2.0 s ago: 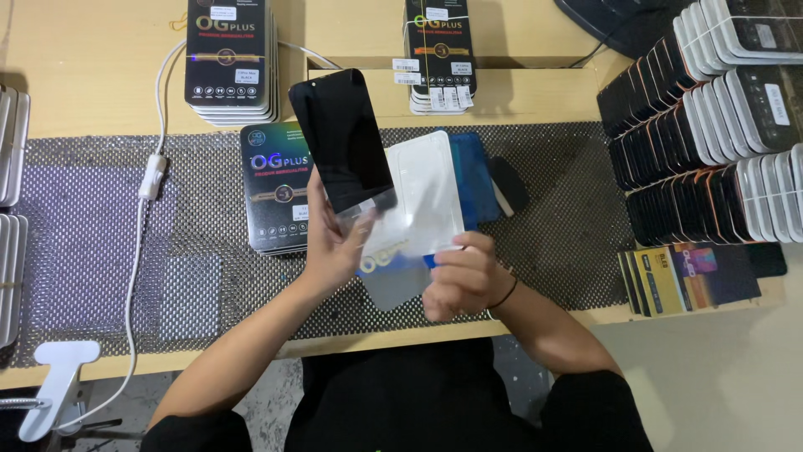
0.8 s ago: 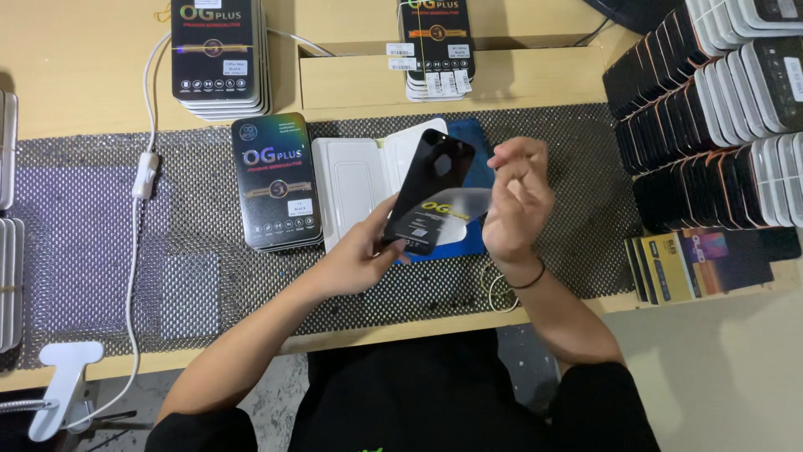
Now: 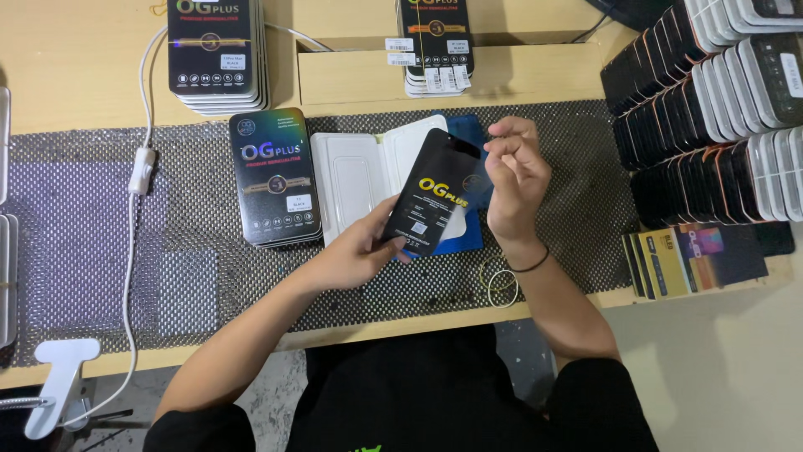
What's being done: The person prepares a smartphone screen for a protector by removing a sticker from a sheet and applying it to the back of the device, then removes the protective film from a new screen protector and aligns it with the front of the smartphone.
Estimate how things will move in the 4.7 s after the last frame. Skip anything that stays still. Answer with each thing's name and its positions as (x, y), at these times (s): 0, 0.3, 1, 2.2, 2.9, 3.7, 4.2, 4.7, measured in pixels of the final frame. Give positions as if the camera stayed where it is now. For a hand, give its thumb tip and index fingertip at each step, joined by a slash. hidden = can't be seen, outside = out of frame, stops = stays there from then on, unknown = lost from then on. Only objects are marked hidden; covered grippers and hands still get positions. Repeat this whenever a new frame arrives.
clear OG Plus printed film: (437, 201) (440, 200) (437, 193) (431, 190) stops
left hand: (404, 241)/(419, 196) (407, 242)/(422, 196) (405, 241)/(421, 197) (400, 234)/(414, 199) (398, 221)/(407, 197) (387, 209)/(407, 192) (390, 211)/(406, 192) (394, 214)/(407, 192)
right hand: (490, 154)/(491, 163) (488, 153)/(490, 163) (483, 141)/(483, 151) (479, 140)/(478, 147) stops

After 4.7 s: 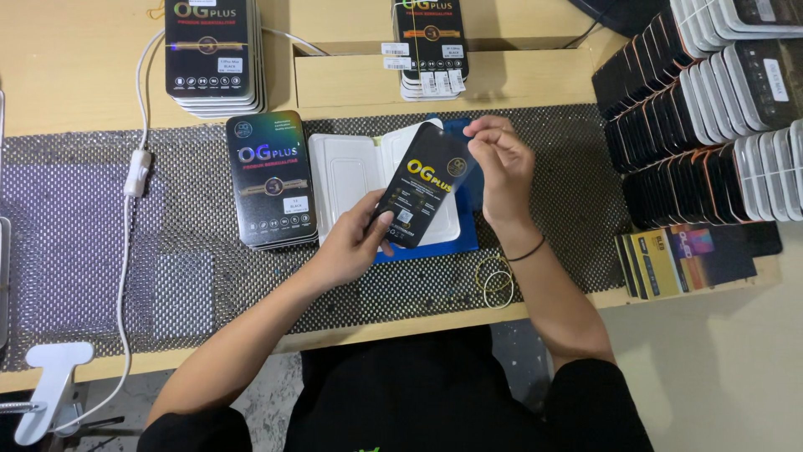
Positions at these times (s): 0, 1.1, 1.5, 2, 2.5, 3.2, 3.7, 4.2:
black smartphone display panel: (422, 185) (425, 185) (424, 181) (395, 149) (367, 138) (409, 173) (415, 176) (424, 193)
clear OG Plus printed film: (424, 187) (428, 186) (428, 183) (393, 211) (368, 199) (404, 206) (411, 204) (428, 221)
white hinged plastic case: (378, 178) (378, 178) (378, 178) (378, 178) (451, 157) (539, 131) (551, 124) (551, 124)
left hand: (390, 215)/(403, 193) (396, 238)/(409, 192) (395, 230)/(409, 191) (376, 208)/(382, 167) (357, 200)/(354, 162) (398, 220)/(395, 199) (403, 223)/(401, 200) (399, 226)/(392, 189)
right hand: (470, 140)/(471, 149) (473, 136)/(474, 145) (473, 135)/(474, 143) (465, 136)/(471, 113) (494, 127)/(494, 95) (569, 94)/(578, 74) (440, 155)/(438, 118) (438, 167)/(431, 138)

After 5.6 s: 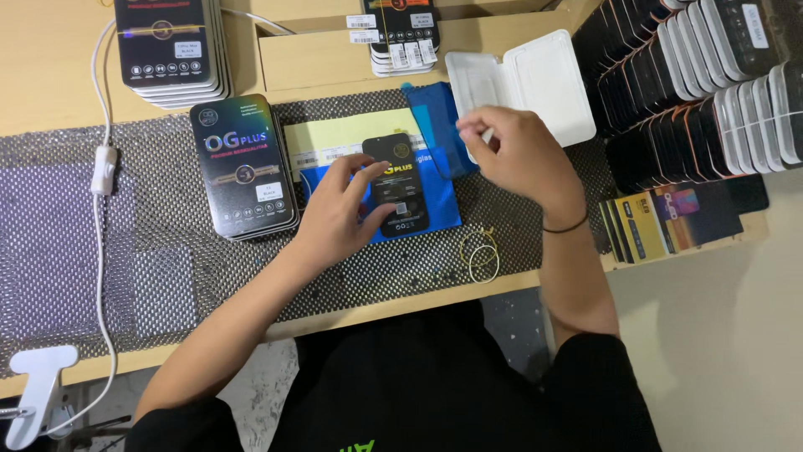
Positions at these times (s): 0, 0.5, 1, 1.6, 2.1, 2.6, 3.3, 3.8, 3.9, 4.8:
black squeegee with pale edge: (490, 160) (490, 160) (491, 151) (512, 175) (429, 208) (425, 211) (428, 212) (428, 214) (429, 215) (407, 221)
left hand: (388, 205)/(384, 164) (393, 150)/(384, 126) (398, 137)/(390, 133) (399, 136)/(392, 133) (402, 135)/(393, 132) (399, 129)/(393, 127) (406, 123)/(398, 114) stops
right hand: (465, 139)/(457, 127) (486, 172)/(495, 149) (485, 167)/(510, 134) (526, 196)/(518, 170) (440, 202)/(437, 208) (448, 204)/(434, 218) (452, 204)/(436, 219) (447, 206)/(432, 218) (446, 209)/(433, 220) (425, 216)/(411, 227)

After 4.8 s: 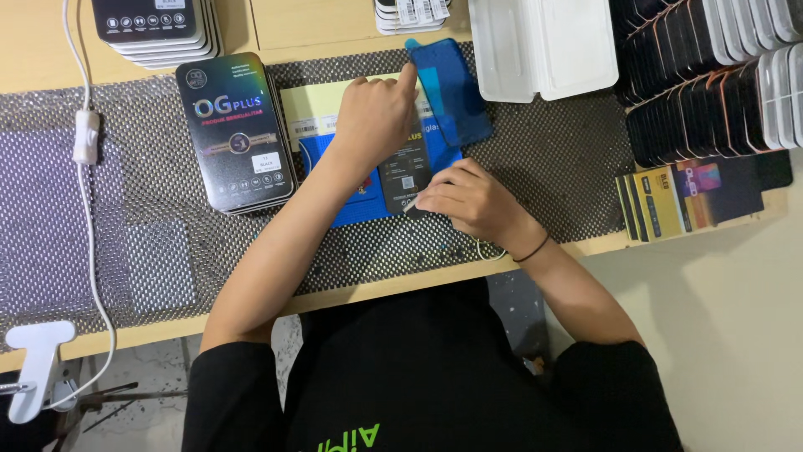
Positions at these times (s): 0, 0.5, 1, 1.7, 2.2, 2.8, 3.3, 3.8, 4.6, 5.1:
black squeegee with pale edge: (417, 201) (407, 204) (391, 212) (376, 195) (375, 187) (379, 187) (381, 151) (413, 146) (475, 137) (474, 160)
left hand: (410, 94)/(404, 87) (408, 94)/(403, 92) (393, 104)/(402, 92) (402, 97)/(401, 93) (401, 96)/(399, 94) (404, 102)/(397, 95) (401, 65)/(396, 85) (384, 50)/(396, 90) (386, 140)/(360, 114) (381, 132)/(366, 118)
right hand: (434, 194)/(419, 205) (433, 196)/(416, 207) (426, 200)/(407, 212) (418, 189)/(391, 192) (418, 183)/(389, 185) (412, 177)/(394, 185) (404, 148)/(391, 153) (401, 134)/(381, 123) (462, 113)/(448, 99) (458, 151)/(455, 142)

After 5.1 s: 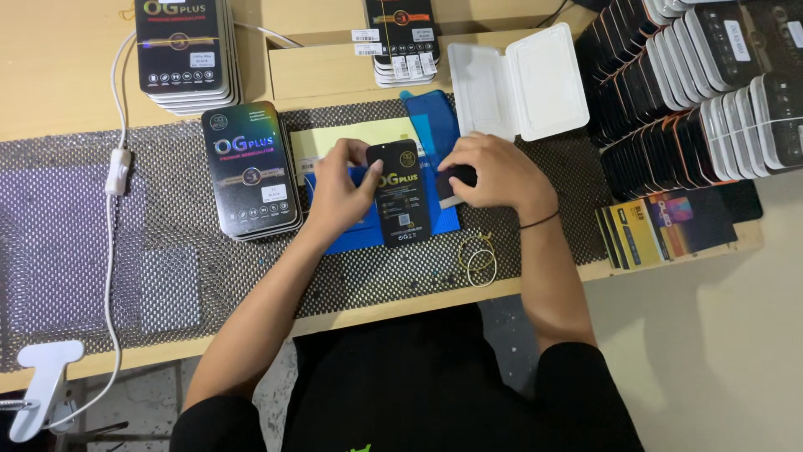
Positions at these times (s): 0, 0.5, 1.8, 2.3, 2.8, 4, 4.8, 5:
black smartphone display panel: (399, 192) (390, 171) (365, 136) (369, 136) (364, 146) (362, 147) (374, 152) (375, 152)
clear OG Plus printed film: (399, 192) (389, 172) hidden hidden hidden hidden hidden hidden
black squeegee with pale edge: (457, 183) (472, 175) stops
left hand: (381, 166)/(368, 154) (357, 148)/(349, 134) (379, 171)/(364, 140) (390, 174)/(372, 140) (392, 188)/(362, 151) (390, 188)/(361, 154) (396, 202)/(374, 160) (394, 204)/(374, 160)
right hand: (449, 182)/(446, 175) (403, 201)/(434, 204) (400, 178)/(397, 150) (409, 172)/(407, 158) (414, 186)/(410, 171) (414, 191)/(413, 181) (405, 195)/(411, 174) (405, 192)/(411, 173)

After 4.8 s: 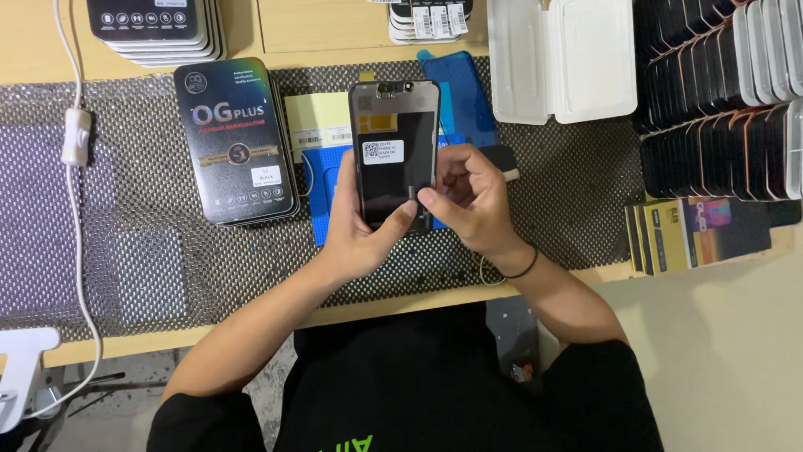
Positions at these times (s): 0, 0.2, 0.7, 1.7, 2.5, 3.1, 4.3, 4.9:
black smartphone display panel: (394, 156) (396, 156) (396, 157) (399, 161) (400, 157) (401, 158) (377, 145) (386, 142)
left hand: (412, 203)/(389, 152) (409, 206)/(389, 152) (407, 198)/(390, 150) (408, 207)/(388, 154) (405, 200)/(384, 155) (403, 202)/(378, 151) (392, 190)/(362, 144) (410, 193)/(378, 144)
right hand: (422, 193)/(431, 166) (422, 189)/(430, 165) (422, 189)/(431, 163) (428, 198)/(438, 169) (425, 195)/(440, 176) (429, 198)/(451, 161) (423, 202)/(420, 197) (418, 193)/(414, 179)

